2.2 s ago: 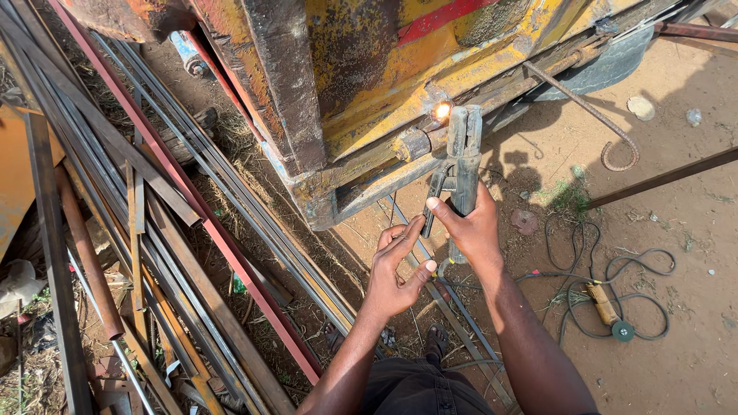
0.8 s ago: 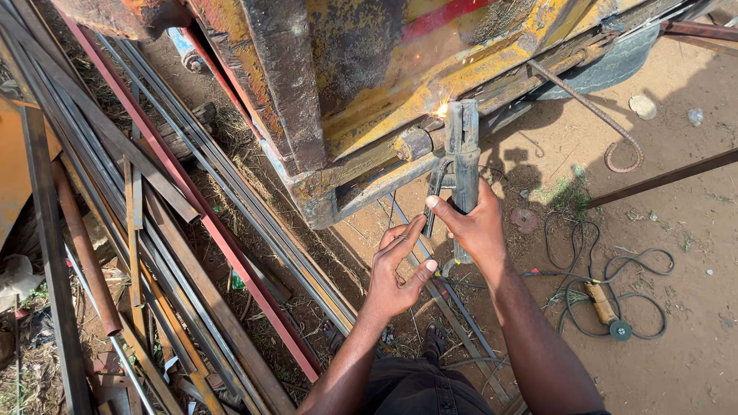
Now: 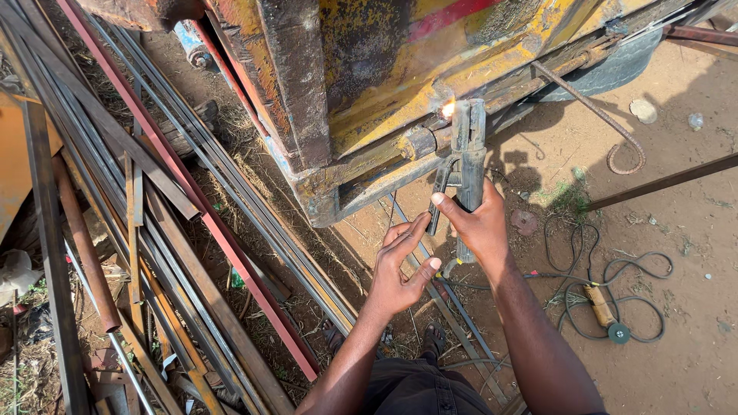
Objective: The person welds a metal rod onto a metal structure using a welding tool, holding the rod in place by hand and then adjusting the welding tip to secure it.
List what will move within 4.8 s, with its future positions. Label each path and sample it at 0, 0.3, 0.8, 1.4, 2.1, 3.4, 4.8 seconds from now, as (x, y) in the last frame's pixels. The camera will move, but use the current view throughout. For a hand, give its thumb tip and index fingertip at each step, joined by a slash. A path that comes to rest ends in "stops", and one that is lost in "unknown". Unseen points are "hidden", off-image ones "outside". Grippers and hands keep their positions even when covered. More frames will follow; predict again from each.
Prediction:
welding electrode holder: (469, 168) (469, 169) (467, 170) (466, 170) (464, 166) (453, 187) (481, 177)
left hand: (441, 262)/(427, 216) (440, 263)/(427, 216) (439, 263)/(426, 216) (437, 264)/(425, 216) (436, 258)/(421, 209) (426, 243)/(417, 216) (463, 232)/(447, 200)
right hand: (437, 196)/(450, 189) (436, 197)/(448, 190) (434, 198)/(450, 192) (434, 197)/(450, 192) (431, 192)/(448, 183) (453, 223)/(468, 190) (491, 190)/(473, 170)

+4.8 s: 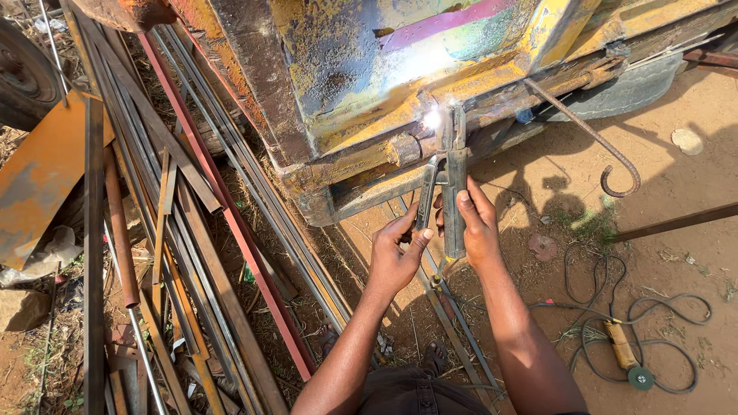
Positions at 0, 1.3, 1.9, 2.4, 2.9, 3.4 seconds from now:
welding electrode holder: (454, 179) (452, 270) (481, 250) (485, 287) (589, 361) (687, 360)
left hand: (432, 231)/(420, 199) (434, 329)/(435, 297) (350, 327)/(351, 315) (367, 329)/(368, 318) (454, 303)/(453, 291) (604, 240)/(611, 231)
right hand: (462, 191)/(451, 173) (435, 286)/(445, 271) (472, 266)/(491, 257) (472, 306)/(485, 291) (587, 352)/(578, 347) (648, 358)/(690, 358)

